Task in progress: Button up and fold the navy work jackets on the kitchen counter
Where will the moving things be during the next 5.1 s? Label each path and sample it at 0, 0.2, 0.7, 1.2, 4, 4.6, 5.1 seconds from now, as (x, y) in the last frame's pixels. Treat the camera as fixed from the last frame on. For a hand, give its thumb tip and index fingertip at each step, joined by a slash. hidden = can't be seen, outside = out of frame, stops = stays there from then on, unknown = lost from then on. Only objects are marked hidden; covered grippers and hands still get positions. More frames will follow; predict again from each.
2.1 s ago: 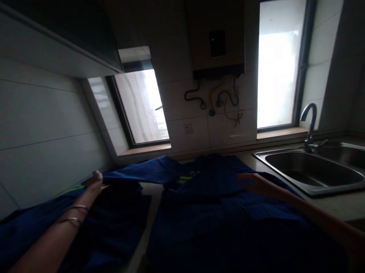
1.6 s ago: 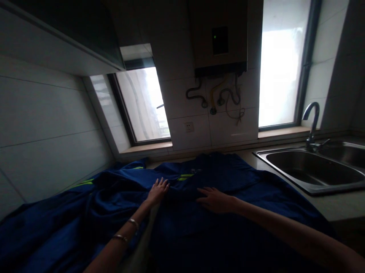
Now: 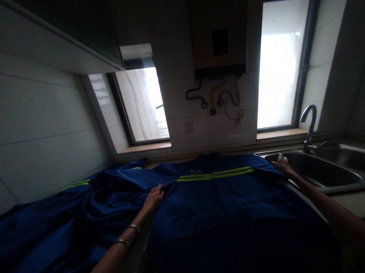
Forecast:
left hand: (163, 191)/(162, 185) (163, 192)/(162, 185) (163, 191)/(162, 185) (175, 186)/(175, 182) (211, 173)/(212, 174) (212, 170)/(213, 171) (212, 169)/(213, 170)
right hand: (272, 161)/(281, 155) (231, 174)/(232, 170) unknown

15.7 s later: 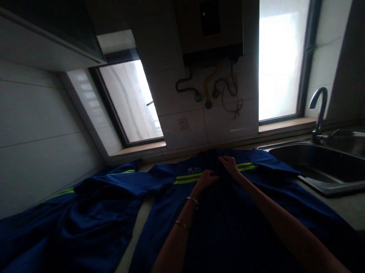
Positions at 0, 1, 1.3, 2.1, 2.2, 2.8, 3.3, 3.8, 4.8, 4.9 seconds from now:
navy work jacket with yellow stripes: (222, 205) (224, 207) (224, 206) (225, 209) (225, 211) (228, 218) (227, 219) (227, 221) (231, 232) (231, 233)
left hand: (220, 176)/(217, 181) (218, 174)/(214, 181) (218, 173)/(214, 180) (228, 194)/(218, 202) (230, 207)/(219, 212) (226, 200)/(218, 203) (227, 200)/(218, 201) (227, 192)/(219, 197) (241, 222)/(237, 216) (241, 223)/(236, 220)
right hand: (219, 157)/(219, 159) (220, 182)/(219, 182) (222, 183)/(221, 183) (226, 172)/(225, 174) (226, 172)/(225, 174) (234, 214)/(231, 216) (231, 212)/(228, 213) (228, 201)/(226, 203) (243, 192)/(247, 187) (243, 193)/(246, 188)

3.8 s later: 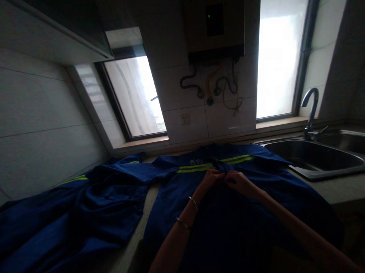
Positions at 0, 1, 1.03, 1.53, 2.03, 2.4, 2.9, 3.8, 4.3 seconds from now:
left hand: (226, 174)/(219, 180) (238, 191)/(234, 190) (238, 192)/(234, 192) (233, 190)/(226, 196) (234, 187)/(225, 195) (235, 187)/(228, 196) (236, 186)/(229, 196) (232, 184)/(232, 189) (224, 175)/(223, 178)
right hand: (227, 182)/(225, 184) (240, 169)/(243, 167) (240, 169)/(243, 168) (243, 191)/(240, 190) unknown

